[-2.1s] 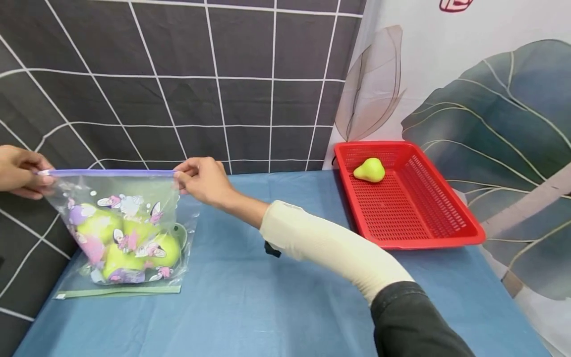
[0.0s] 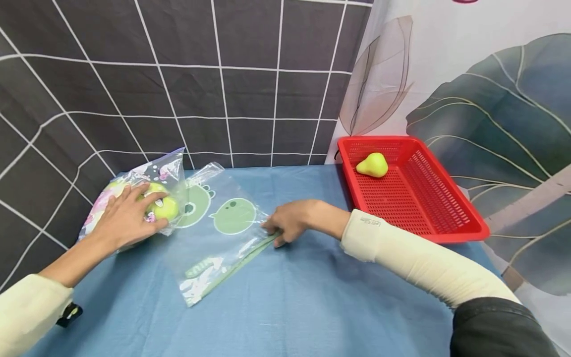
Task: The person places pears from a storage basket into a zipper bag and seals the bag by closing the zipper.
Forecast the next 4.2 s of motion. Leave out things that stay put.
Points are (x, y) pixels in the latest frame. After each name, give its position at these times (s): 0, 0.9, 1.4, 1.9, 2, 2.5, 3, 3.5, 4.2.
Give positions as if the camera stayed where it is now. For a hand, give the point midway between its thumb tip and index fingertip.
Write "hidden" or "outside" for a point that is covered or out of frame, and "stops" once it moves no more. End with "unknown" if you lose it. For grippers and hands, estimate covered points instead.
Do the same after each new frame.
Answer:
clear zipper bag with green cartoon print: (214, 230) (279, 218) (275, 217) (275, 215) (275, 215) (275, 214) (269, 207) (264, 191) hidden
left hand: (170, 208) (165, 210) (172, 204) (274, 254) (282, 260) (280, 261) (263, 228) (248, 194) unknown
right hand: (271, 240) (322, 273) (310, 260) (292, 257) (293, 260) (299, 256) (302, 222) (309, 191) unknown

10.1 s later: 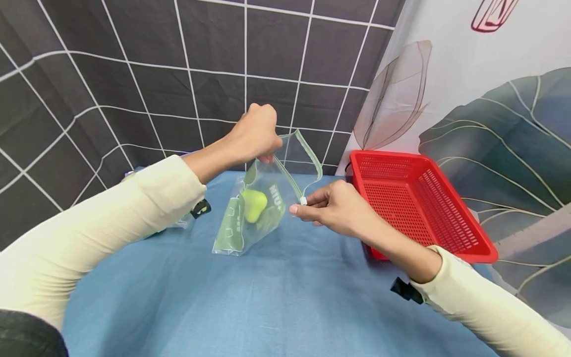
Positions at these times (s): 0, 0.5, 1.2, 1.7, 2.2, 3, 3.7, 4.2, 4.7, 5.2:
clear zipper bag with green cartoon print: (260, 198) (261, 200) (262, 200) (263, 198) (277, 203) (273, 208) (273, 209) (272, 210) (278, 209) (280, 211)
green pear: (253, 204) (258, 206) (258, 206) (256, 205) (264, 220) (271, 220) (269, 219) (271, 219) (272, 221) (274, 223)
left hand: (275, 142) (281, 135) (298, 139) (290, 140) (251, 145) (275, 125) (319, 152) (312, 153) (281, 153) (232, 157)
right hand: (299, 213) (300, 218) (299, 223) (307, 220) (339, 172) (321, 161) (322, 150) (328, 154) (339, 157) (343, 162)

